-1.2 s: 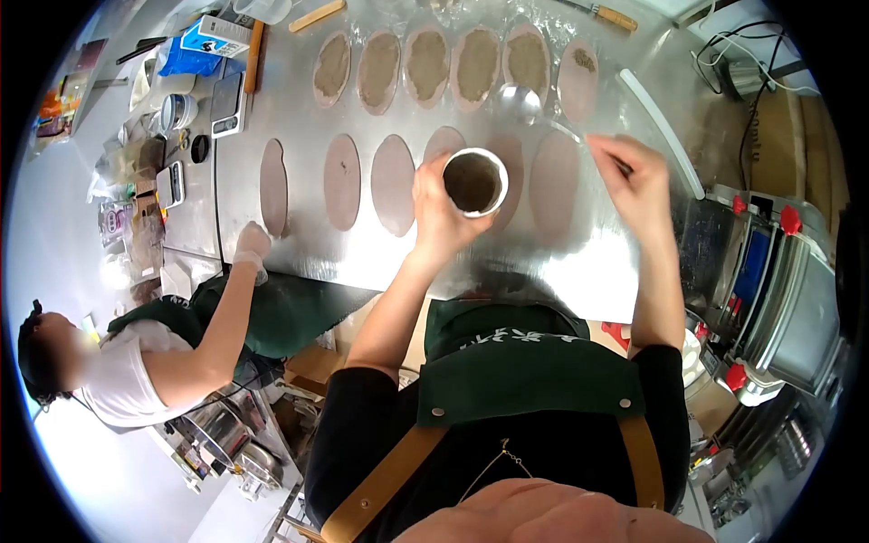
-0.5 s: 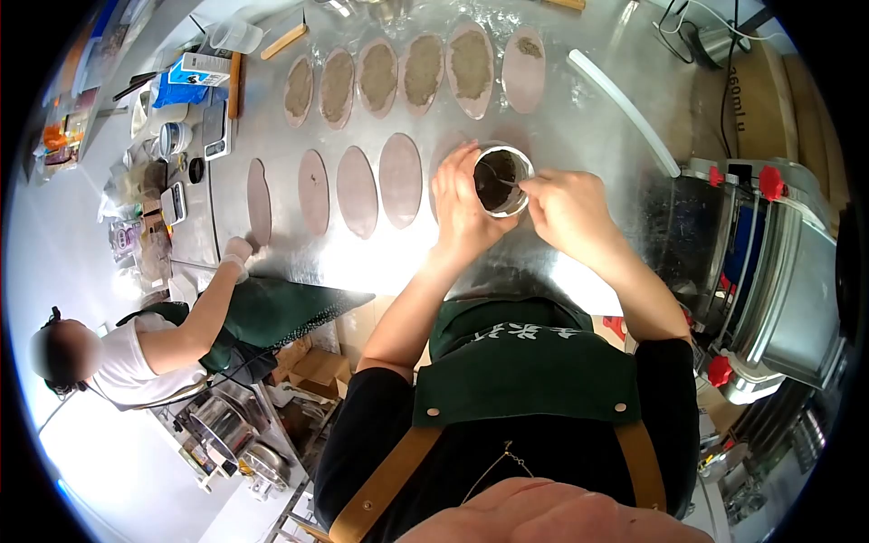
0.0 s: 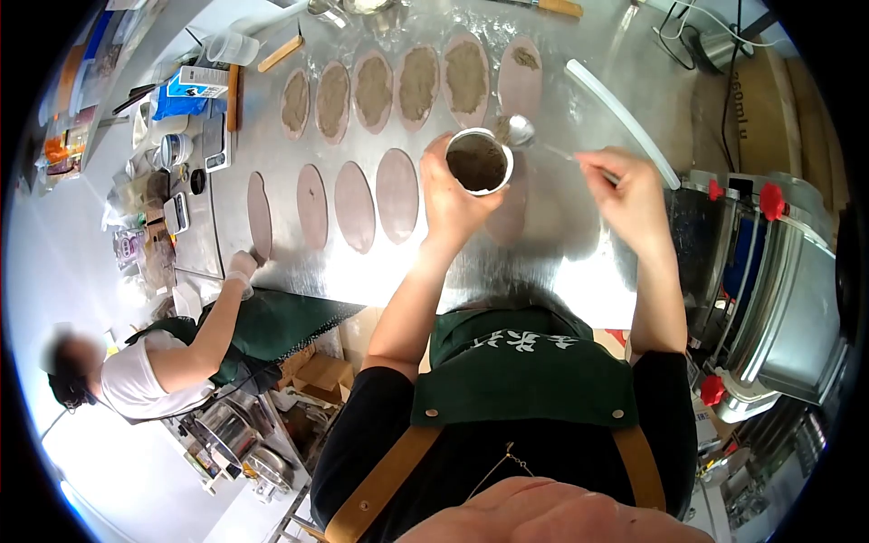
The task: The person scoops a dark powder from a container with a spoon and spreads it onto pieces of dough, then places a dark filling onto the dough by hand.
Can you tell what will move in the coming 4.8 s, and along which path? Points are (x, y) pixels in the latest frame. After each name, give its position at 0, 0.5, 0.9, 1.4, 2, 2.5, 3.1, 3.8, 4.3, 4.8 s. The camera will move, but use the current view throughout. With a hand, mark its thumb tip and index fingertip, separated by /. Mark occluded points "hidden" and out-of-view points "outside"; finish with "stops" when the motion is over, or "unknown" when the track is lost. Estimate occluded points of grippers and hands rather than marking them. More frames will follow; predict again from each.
white cup of dark powder: (478, 163) (437, 194) (437, 197) (446, 190) (456, 198) (440, 175) (431, 194) (438, 202) (437, 210) (437, 215)
metal spoon: (547, 145) (538, 78) (537, 79) (481, 163) (470, 204) (511, 145) (541, 99) (547, 93) stops
left hand: (499, 185)/(452, 136) (463, 210)/(406, 168) (460, 213)/(405, 172) (463, 201)/(416, 164) (471, 218)/(428, 174) (464, 188)/(411, 151) (460, 205)/(400, 172) (461, 218)/(407, 177) (461, 227)/(407, 186) (460, 232)/(406, 192)
right hand: (587, 167)/(580, 157) (558, 98)/(559, 100) (555, 103)/(552, 97) (545, 185)/(532, 174) (504, 219)/(498, 213) (564, 167)/(553, 157) (566, 119)/(564, 118) (567, 113)/(567, 114) stops

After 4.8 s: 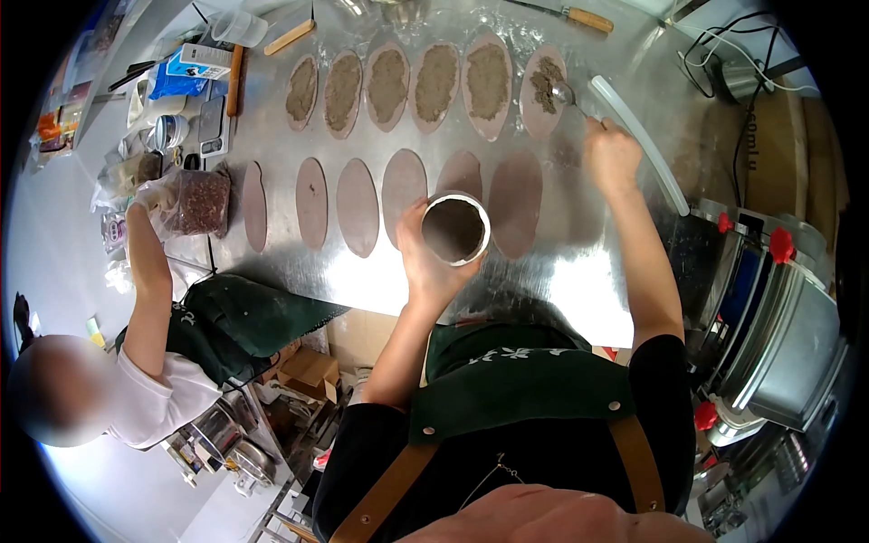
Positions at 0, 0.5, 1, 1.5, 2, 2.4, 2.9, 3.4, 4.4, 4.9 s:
white cup of dark powder: (455, 229) (466, 220) (467, 218) (472, 218) (482, 220) (479, 222) (476, 225) stops
metal spoon: (577, 107) (578, 85) (568, 79) (569, 73) (568, 78) (565, 82) (564, 91) (564, 103) (571, 99) (566, 74)
left hand: (476, 248)/(426, 203) (486, 242)/(439, 191) (487, 239)/(440, 189) (491, 243)/(447, 188) (498, 244)/(458, 189) unknown
right hand: (596, 135)/(593, 131) (594, 100)/(591, 97) (585, 97)/(583, 93) (585, 89)/(583, 86) (584, 92)/(582, 90) (582, 96)/(580, 93) (581, 108)/(579, 104) (582, 121)/(579, 116) (587, 118)/(584, 113) (582, 91)/(580, 86)

